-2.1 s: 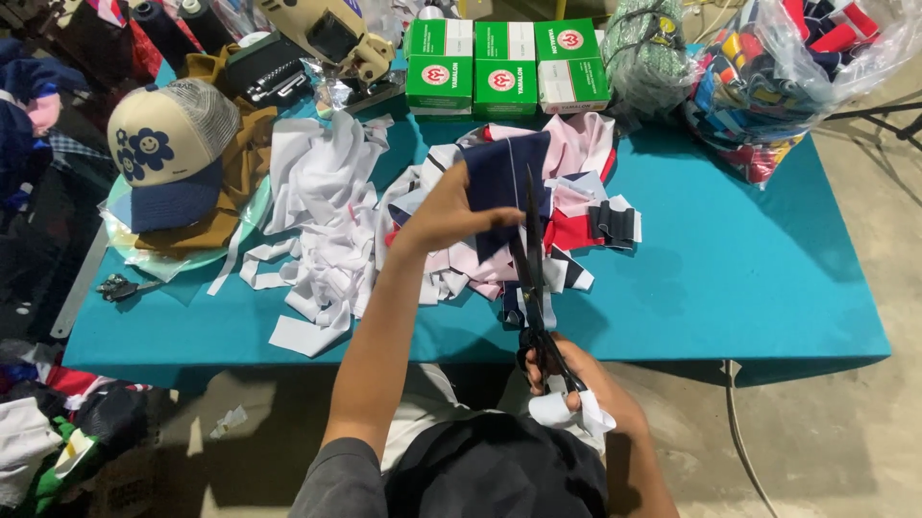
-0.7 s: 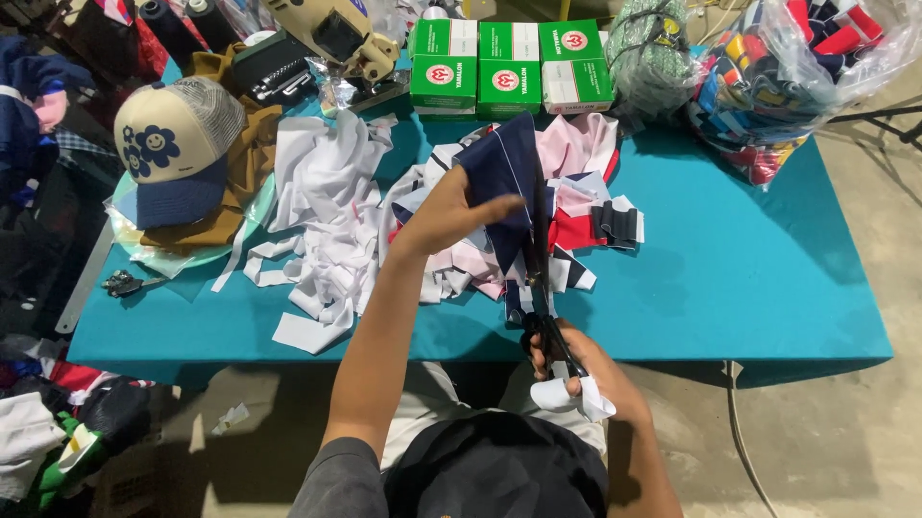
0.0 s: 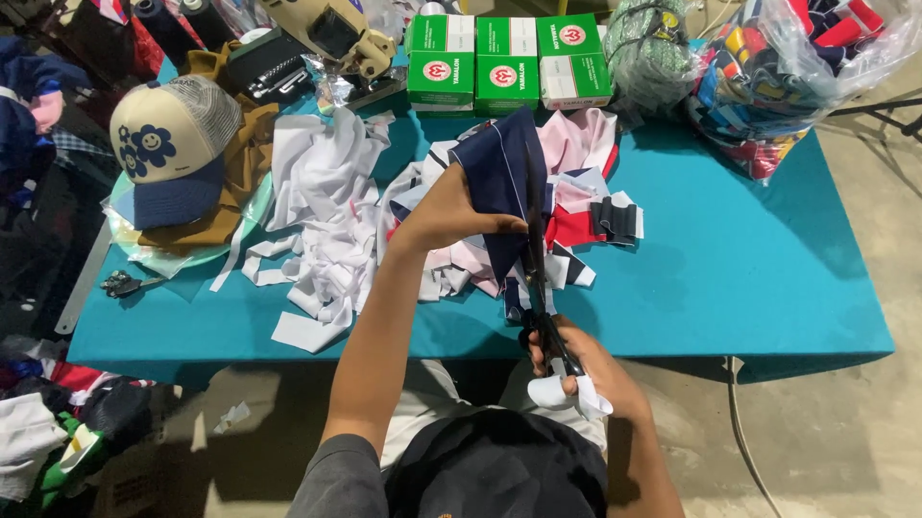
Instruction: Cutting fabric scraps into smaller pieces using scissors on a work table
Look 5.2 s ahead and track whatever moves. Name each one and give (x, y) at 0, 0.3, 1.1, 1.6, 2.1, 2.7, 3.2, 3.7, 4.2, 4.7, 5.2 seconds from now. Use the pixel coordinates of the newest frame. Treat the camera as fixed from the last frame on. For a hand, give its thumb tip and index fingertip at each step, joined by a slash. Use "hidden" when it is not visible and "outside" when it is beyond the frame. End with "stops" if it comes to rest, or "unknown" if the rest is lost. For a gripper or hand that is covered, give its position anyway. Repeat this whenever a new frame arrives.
large black scissors with white-wrapped handle: (536, 282) (537, 285) (539, 283) (535, 279) (534, 278) (536, 281) (533, 280) (533, 278) (541, 276) (571, 215) (564, 199)
navy fabric piece with white stripe: (506, 178) (507, 178) (510, 175) (508, 175) (508, 174) (511, 183) (508, 182) (510, 180) (483, 181) (478, 194) (509, 185)
left hand: (520, 226)/(505, 148) (514, 198)/(511, 143) (506, 198)/(512, 148) (474, 140)/(501, 140) (475, 140)/(501, 148) (483, 164)/(491, 171) (479, 155)/(492, 166) (483, 159)/(496, 169) (455, 128)/(472, 134) (447, 160)/(451, 160) (525, 165)/(517, 153)
right hand: (549, 397)/(527, 343) (559, 395)/(527, 346) (551, 373)/(540, 350) (538, 356)/(539, 345) (538, 353)/(534, 345) (537, 367)/(531, 351) (537, 359)/(532, 346) (534, 353)/(536, 348) (560, 353)/(536, 338) (585, 259)/(597, 245) (518, 193)/(527, 168)

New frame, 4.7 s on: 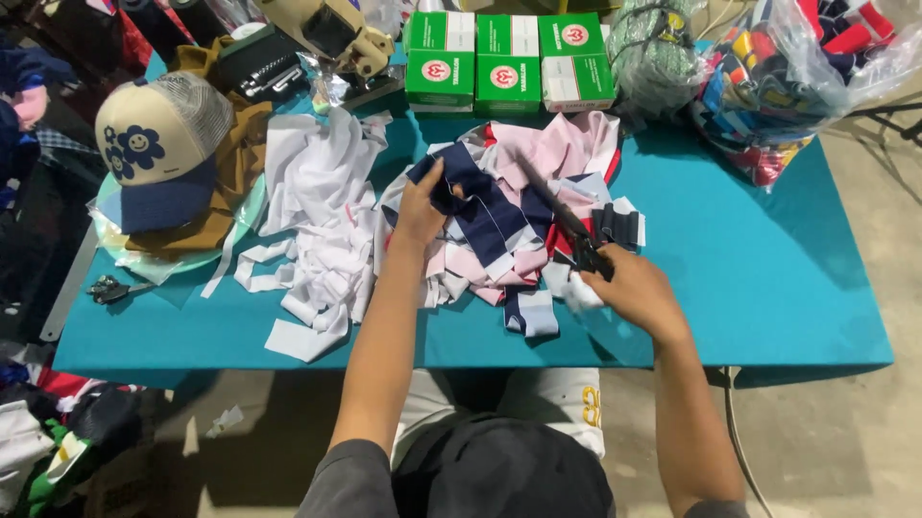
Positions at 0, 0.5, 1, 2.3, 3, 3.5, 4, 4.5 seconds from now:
large black scissors with white-wrapped handle: (572, 230) (565, 213) (556, 191) stops
navy fabric piece with white stripe: (475, 201) (507, 194) (506, 193) (514, 184) (461, 165) (500, 184) (495, 170) (475, 163)
left hand: (444, 166)/(448, 166) (524, 174)/(516, 162) (511, 169)/(510, 170) (502, 159)/(504, 162) (418, 139)/(428, 139) (516, 178)/(515, 183) (470, 169)/(479, 182) (436, 144)/(445, 155)
right hand: (584, 271)/(597, 256) (517, 204)/(526, 178) (525, 182)/(524, 195) (507, 207)/(511, 205) (579, 171)/(569, 184) (516, 206)/(519, 192) (586, 156)/(587, 173) (584, 245)/(583, 247)

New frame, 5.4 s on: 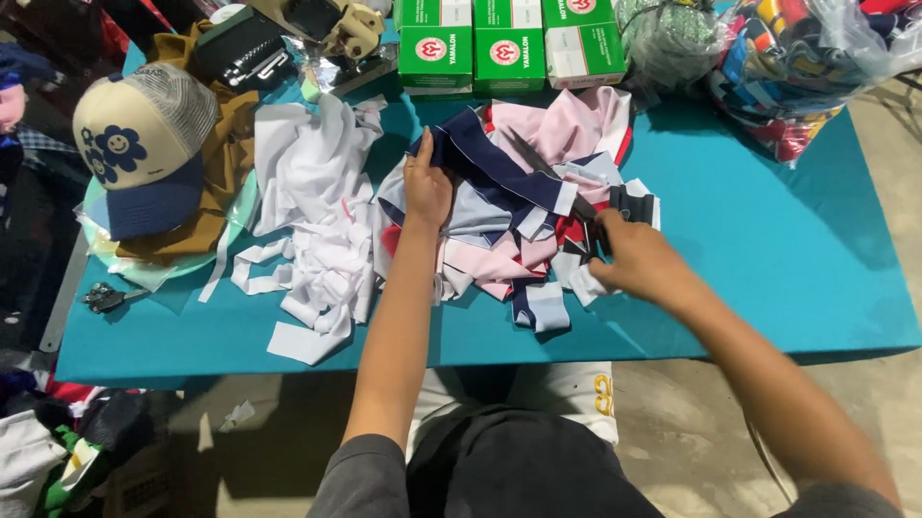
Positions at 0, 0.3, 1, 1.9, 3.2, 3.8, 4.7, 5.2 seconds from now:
large black scissors with white-wrapped handle: (575, 203) (578, 228) (606, 257) (548, 213) (520, 141) (526, 167) (522, 163) (529, 170)
navy fabric piece with white stripe: (480, 154) (478, 158) (514, 151) (541, 134) (566, 120) (549, 114) stops
left hand: (434, 130)/(440, 125) (433, 136)/(440, 128) (519, 96)/(497, 131) (558, 115)/(556, 111) (584, 132)/(592, 88) (523, 79)/(538, 126) (507, 73)/(527, 112) (509, 86)/(542, 94)
right hand: (589, 270)/(598, 228) (598, 272)/(604, 250) (626, 370)/(601, 309) (594, 378)/(555, 307) (572, 325)/(556, 252) (540, 338)/(536, 291) (533, 320)/(537, 299) (529, 309)/(538, 294)

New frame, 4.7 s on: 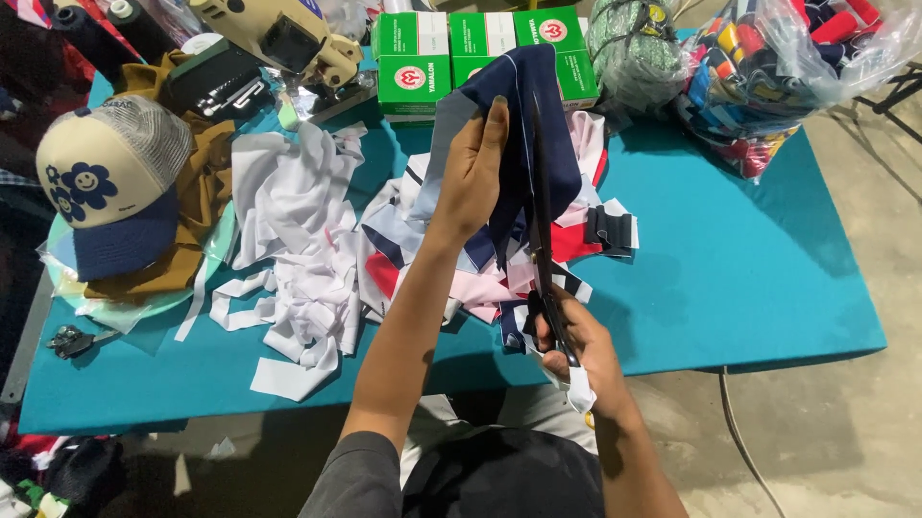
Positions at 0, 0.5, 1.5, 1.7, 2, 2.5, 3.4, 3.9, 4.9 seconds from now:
large black scissors with white-wrapped handle: (543, 256) (544, 252) (544, 251) (544, 252) (544, 253) (546, 285) (591, 262) (591, 252) (581, 249)
navy fabric piece with white stripe: (529, 141) (530, 142) (531, 141) (531, 141) (533, 143) (496, 152) (517, 172) stops
left hand: (492, 111)/(513, 147) (494, 121)/(526, 127) (500, 122)/(530, 132) (500, 123)/(529, 127) (503, 123)/(533, 130) (462, 93)/(486, 116) (508, 117)/(463, 154) (495, 126)/(515, 144) (491, 127)/(512, 142)
right hand: (531, 354)/(531, 329) (525, 342)/(532, 324) (526, 340)/(534, 293) (526, 340)/(535, 291) (528, 339)/(537, 292) (546, 378)/(545, 333) (637, 334)/(599, 290) (627, 328)/(596, 308) (617, 325)/(590, 265)

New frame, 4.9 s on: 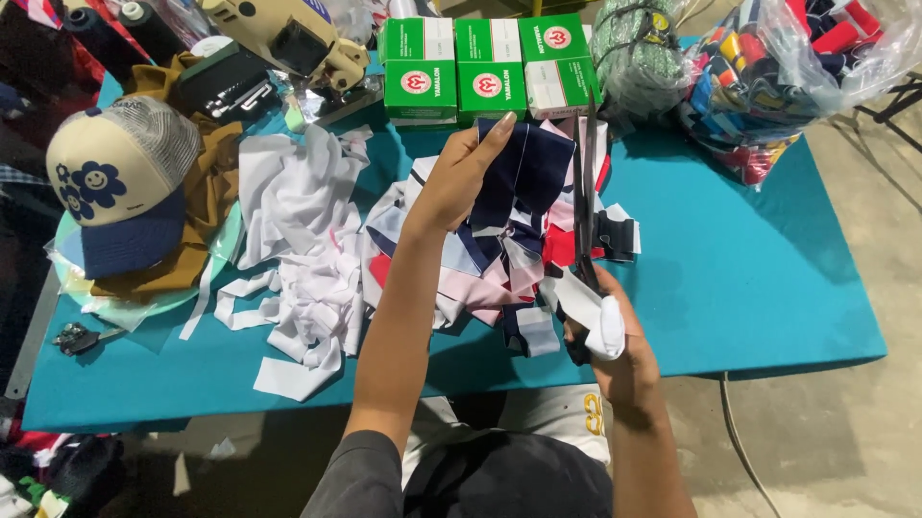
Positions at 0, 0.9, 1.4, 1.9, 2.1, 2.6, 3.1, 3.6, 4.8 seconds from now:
large black scissors with white-wrapped handle: (583, 253) (549, 287) (551, 280) (547, 244) (549, 237) (548, 241) (547, 238) (546, 237) (604, 311)
navy fabric piece with white stripe: (521, 173) (508, 147) (521, 152) (520, 151) (528, 150) (530, 149) (529, 148) (529, 149) (521, 159)
left hand: (496, 132)/(516, 147) (480, 103)/(496, 121) (506, 116)/(525, 115) (544, 150)/(534, 134) (558, 160)/(551, 143) (513, 121)/(528, 142) (502, 114)/(532, 120) (503, 120)/(523, 103) (505, 133)/(512, 116)
right hand: (619, 329)/(592, 269) (566, 366)/(558, 315) (580, 313)/(554, 296) (547, 349)/(546, 288) (544, 328)/(543, 278) (549, 320)/(542, 288) (549, 314)/(550, 264) (548, 314)/(555, 264) (647, 407)/(608, 343)

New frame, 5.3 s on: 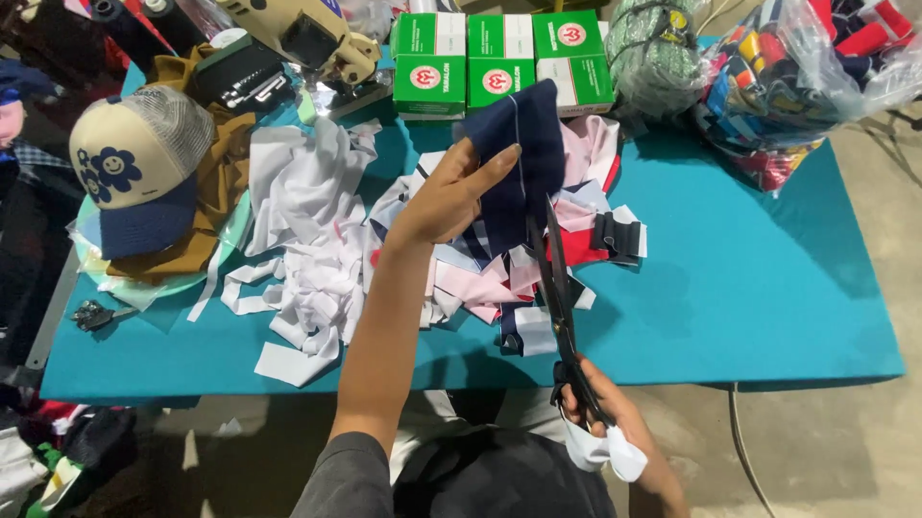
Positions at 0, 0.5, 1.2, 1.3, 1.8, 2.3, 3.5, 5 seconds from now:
large black scissors with white-wrapped handle: (563, 325) (556, 335) (542, 315) (540, 305) (541, 302) (539, 308) stops
navy fabric piece with white stripe: (517, 163) (510, 179) (505, 207) (504, 212) (500, 209) (510, 216) (516, 217) (518, 214)
left hand: (514, 153)/(521, 141) (509, 189)/(524, 166) (512, 198)/(510, 188) (522, 220)/(513, 193) (525, 219)/(501, 187) (525, 199)/(510, 191) (488, 162)/(501, 198) (499, 173)/(514, 199)
right hand: (587, 381)/(569, 370) (595, 427)/(563, 356) (556, 404)/(544, 340) (560, 398)/(537, 344) (552, 399)/(546, 326) (552, 411)/(551, 340) (552, 421)/(542, 358) (544, 414)/(537, 362)

